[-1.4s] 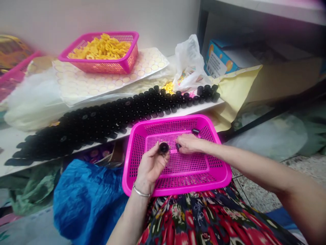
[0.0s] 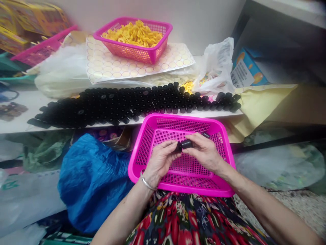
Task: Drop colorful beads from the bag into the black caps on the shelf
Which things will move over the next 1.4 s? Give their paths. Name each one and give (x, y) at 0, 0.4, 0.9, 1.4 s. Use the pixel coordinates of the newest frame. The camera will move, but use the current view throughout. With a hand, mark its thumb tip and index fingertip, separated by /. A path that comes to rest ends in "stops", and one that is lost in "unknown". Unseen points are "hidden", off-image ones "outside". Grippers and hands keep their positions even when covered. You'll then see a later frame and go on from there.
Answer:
black plastic cap: (186, 144) (187, 144) (185, 146) (180, 153)
right hand: (185, 150)/(184, 142) (187, 149)/(184, 142) (185, 152)/(181, 144) (176, 160)/(177, 146)

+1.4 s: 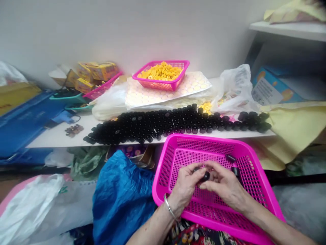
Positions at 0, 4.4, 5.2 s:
left hand: (206, 170)/(207, 165) (213, 191)/(217, 191) (202, 165)/(201, 162)
right hand: (201, 184)/(201, 168) (210, 173)/(212, 174) (230, 161)/(230, 163)

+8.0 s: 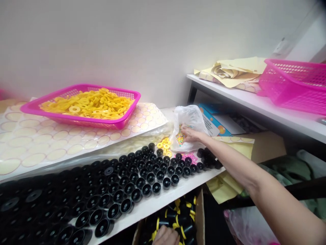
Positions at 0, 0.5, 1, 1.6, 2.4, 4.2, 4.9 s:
small pink bead scoop: hidden (187, 135) (181, 136) (186, 141) hidden (191, 154) (179, 136)
right hand: (183, 143)/(181, 136) (190, 137)/(188, 139) (180, 138)/(180, 139) (187, 145)/(185, 142) unknown

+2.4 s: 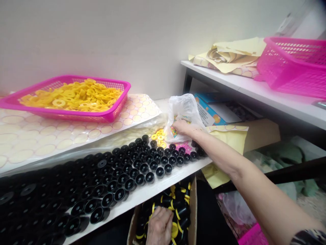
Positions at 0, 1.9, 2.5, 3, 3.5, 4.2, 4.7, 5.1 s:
small pink bead scoop: hidden (184, 144) (173, 127) (177, 127) (174, 130) (178, 142) (179, 143) (176, 144)

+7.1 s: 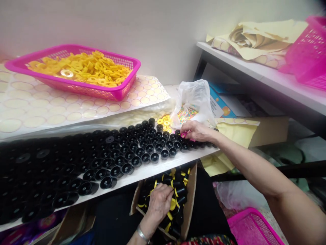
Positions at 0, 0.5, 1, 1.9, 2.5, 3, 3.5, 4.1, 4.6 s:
small pink bead scoop: (183, 135) (182, 133) (181, 131) (179, 128) (175, 129) (181, 119) (186, 119) (181, 141) (184, 121)

